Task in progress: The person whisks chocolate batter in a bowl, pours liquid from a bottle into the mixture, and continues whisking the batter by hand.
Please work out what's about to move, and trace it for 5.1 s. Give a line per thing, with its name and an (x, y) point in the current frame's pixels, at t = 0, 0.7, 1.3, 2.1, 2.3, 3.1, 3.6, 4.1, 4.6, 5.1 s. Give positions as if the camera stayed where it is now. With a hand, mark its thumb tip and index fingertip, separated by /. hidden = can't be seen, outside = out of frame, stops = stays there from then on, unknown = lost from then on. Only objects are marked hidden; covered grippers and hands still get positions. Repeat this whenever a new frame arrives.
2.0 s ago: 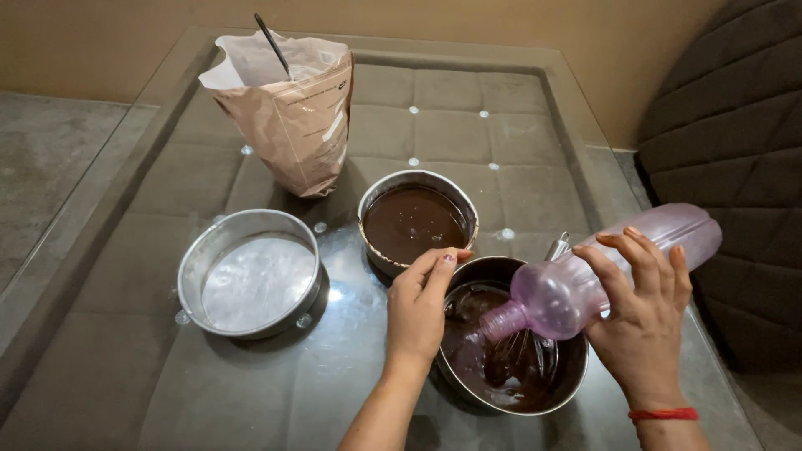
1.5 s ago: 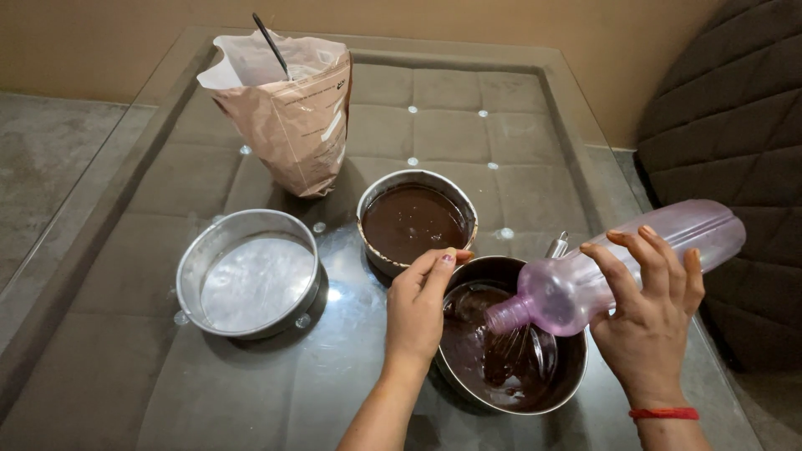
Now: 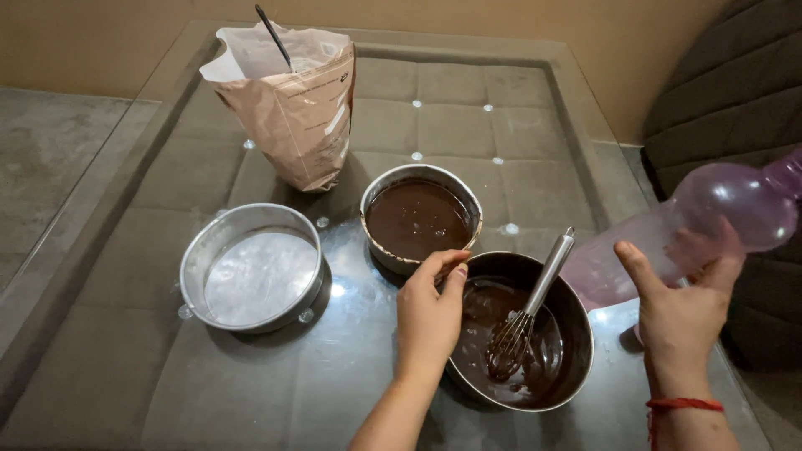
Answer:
steel mixing bowl of chocolate batter: (516, 331) (516, 329) (520, 333) (509, 337) (508, 341) (504, 337) (505, 334) (502, 327) stops
steel wire whisk: (533, 304) (533, 304) (540, 304) (536, 339) (569, 341) (571, 300) (523, 303) (514, 320) (506, 304) (510, 309)
left hand: (461, 266)/(463, 254) (466, 271)/(456, 267) (470, 275)/(470, 255) (469, 269)/(475, 249) (461, 271)/(468, 254) (450, 262)/(450, 262) (447, 266)/(445, 263) (439, 266)/(437, 268) stops
right hand: (617, 251)/(716, 219) (663, 269)/(706, 266) (549, 271)/(598, 244) (543, 313)/(537, 308) (570, 308)/(567, 324) (583, 285)/(575, 294) (541, 290)/(525, 294) (498, 312)/(488, 311) (498, 298)/(490, 289) (519, 294)/(508, 296)

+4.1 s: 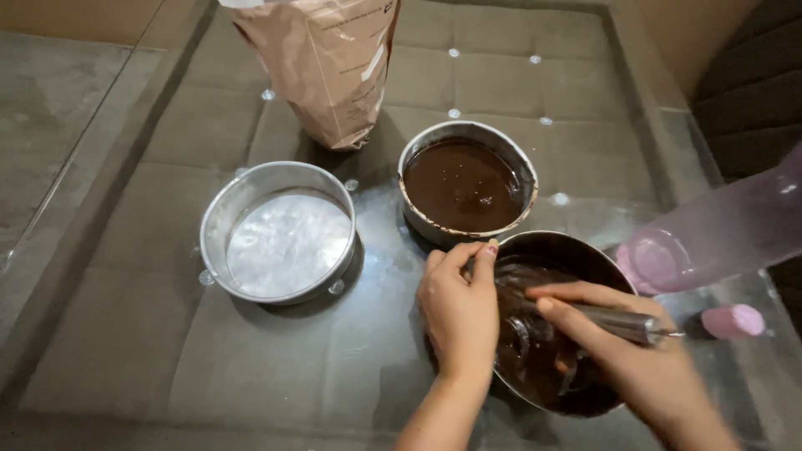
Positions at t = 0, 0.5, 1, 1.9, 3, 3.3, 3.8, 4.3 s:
steel wire whisk: (573, 314) (566, 296) (566, 301) (573, 314) (647, 295) (610, 322) (609, 285) (585, 289)
right hand: (555, 305)/(540, 302) (556, 289)/(544, 278) (579, 285)/(562, 285) (569, 290)/(555, 291) (625, 274)/(612, 280) (594, 305)/(573, 311) (588, 283)/(581, 270) (567, 290)/(555, 275)

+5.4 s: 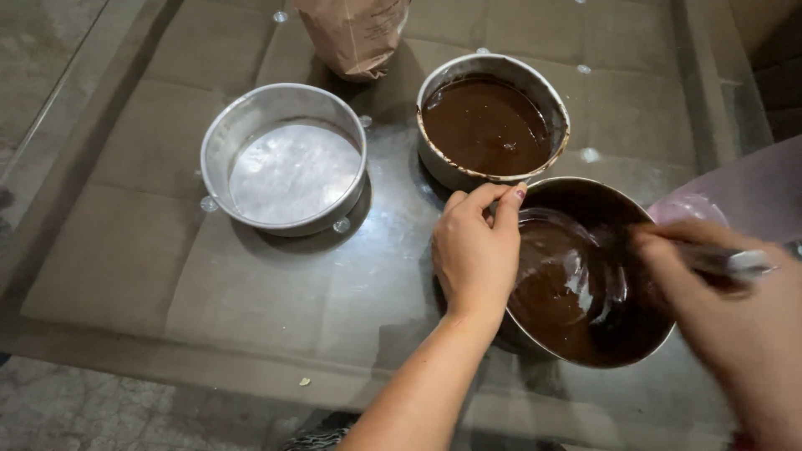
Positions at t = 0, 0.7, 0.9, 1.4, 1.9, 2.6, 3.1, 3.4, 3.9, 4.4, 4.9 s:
steel mixing bowl of chocolate batter: (586, 272) (590, 273) (587, 272) (589, 274) (589, 274) (596, 276) (597, 275) (596, 275) (601, 275) (599, 282) (570, 225)
steel wire whisk: (662, 248) (642, 291) (616, 245) (612, 246) (611, 247) (685, 265) (691, 257) (608, 260) (614, 267) (657, 267) (673, 184)
left hand: (517, 189)/(510, 195) (522, 189)/(512, 194) (519, 188)/(510, 192) (523, 190)/(513, 193) (522, 189)/(513, 193) (525, 192)/(516, 196) (527, 189)/(517, 193) (527, 190)/(516, 197) (532, 188)/(523, 197) (550, 203)/(547, 185) (538, 127)/(544, 84)
right hand: (647, 246)/(643, 237) (622, 276)/(622, 285) (585, 245)/(579, 229) (586, 247)/(578, 229) (590, 247)/(576, 234) (667, 270)/(656, 261) (647, 248)/(630, 237) (581, 263)/(562, 250) (579, 267)/(560, 263) (631, 264)/(620, 288) (657, 172)/(628, 146)

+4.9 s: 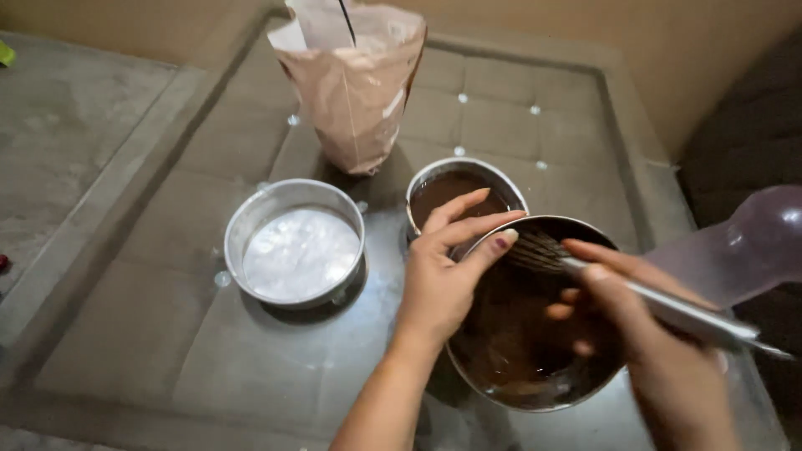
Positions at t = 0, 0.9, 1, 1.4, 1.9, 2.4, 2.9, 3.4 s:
steel mixing bowl of chocolate batter: (536, 312) (515, 263) (517, 267) (518, 274) (523, 278) (526, 272) (508, 249) (508, 248)
steel wire whisk: (609, 282) (595, 255) (596, 252) (636, 260) (623, 273) (597, 301) (567, 297) (614, 289)
left hand: (509, 239)/(512, 209) (486, 202)/(479, 169) (489, 207)/(483, 173) (496, 215)/(488, 178) (495, 216)/(487, 179) (488, 210)/(479, 180) (468, 194)/(455, 165) (478, 192)/(462, 165)
right hand: (596, 273)/(576, 250) (595, 238)/(550, 231) (597, 239)/(555, 225) (611, 250)/(587, 238) (606, 262)/(583, 244) (582, 288)/(562, 278) (537, 280)/(511, 267) (597, 267)/(582, 255)

